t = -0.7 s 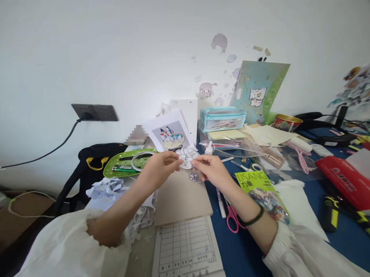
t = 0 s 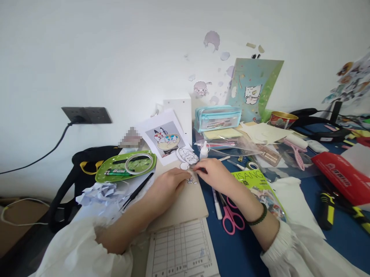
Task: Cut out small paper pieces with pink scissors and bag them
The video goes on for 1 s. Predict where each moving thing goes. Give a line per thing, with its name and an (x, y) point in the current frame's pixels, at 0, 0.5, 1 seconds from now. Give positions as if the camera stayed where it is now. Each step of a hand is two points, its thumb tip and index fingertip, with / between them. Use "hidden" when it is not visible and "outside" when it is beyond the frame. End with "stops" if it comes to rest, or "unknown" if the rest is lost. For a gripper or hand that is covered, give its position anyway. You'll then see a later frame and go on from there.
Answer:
left hand: (183, 180)/(194, 179) (175, 176)/(185, 173) (174, 176)/(186, 171)
right hand: (193, 170)/(194, 171) (198, 171)/(200, 172) (196, 167)/(197, 163)

